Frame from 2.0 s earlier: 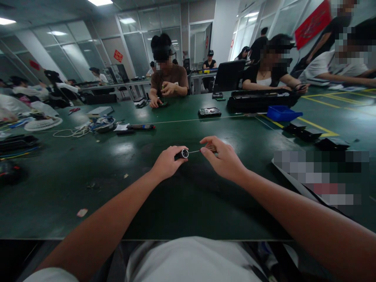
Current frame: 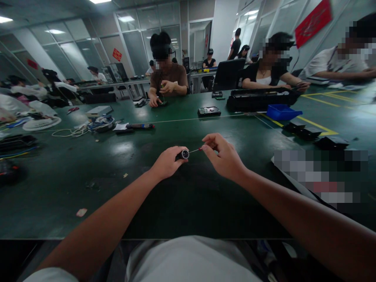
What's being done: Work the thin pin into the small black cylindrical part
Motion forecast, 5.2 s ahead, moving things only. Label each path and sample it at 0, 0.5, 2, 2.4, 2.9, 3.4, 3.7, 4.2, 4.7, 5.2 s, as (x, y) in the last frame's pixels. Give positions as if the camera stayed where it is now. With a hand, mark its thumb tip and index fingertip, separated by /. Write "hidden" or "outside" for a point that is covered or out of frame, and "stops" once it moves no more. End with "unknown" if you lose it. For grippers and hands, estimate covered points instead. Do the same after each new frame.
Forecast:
right hand: (204, 146)/(201, 143) (210, 134)/(209, 140) (205, 144)/(201, 141) (206, 143)/(201, 139) (211, 135)/(209, 141) (204, 140)/(205, 145) (201, 147)/(201, 147) (203, 147)/(197, 142) stops

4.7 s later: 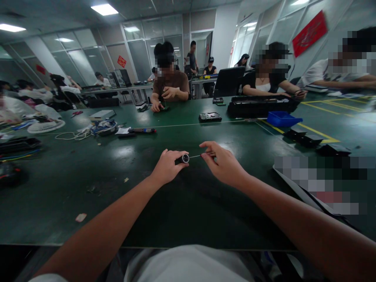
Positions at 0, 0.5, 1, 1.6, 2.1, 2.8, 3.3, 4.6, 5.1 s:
right hand: (203, 155)/(198, 147) (203, 155)/(198, 148) (204, 152)/(200, 150) (212, 142)/(211, 147) (206, 145)/(205, 148) (201, 151)/(207, 157) (204, 151)/(199, 151) (206, 145)/(206, 148) (208, 144)/(207, 148)

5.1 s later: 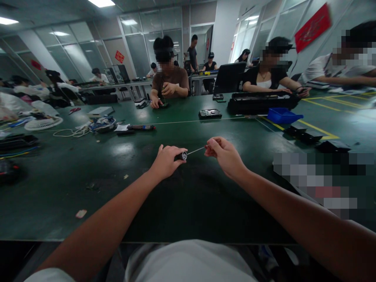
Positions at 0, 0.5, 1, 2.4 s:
left hand: (184, 161)/(187, 151) (186, 163)/(189, 153) (185, 162)/(188, 153) (192, 160)/(190, 156)

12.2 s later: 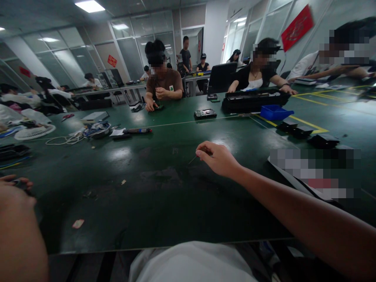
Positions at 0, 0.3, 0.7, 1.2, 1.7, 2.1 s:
small black cylindrical part with silver ring: hidden hidden (143, 145) (178, 157) stops
thin metal pin tool with red handle: (197, 155) (198, 153) (202, 149) (199, 151) (199, 149) (196, 150)
right hand: (197, 151)/(197, 153) (198, 149)/(197, 150) (199, 147)/(197, 147) (200, 146)/(199, 147) (203, 147)/(199, 145) (199, 150)/(197, 149)

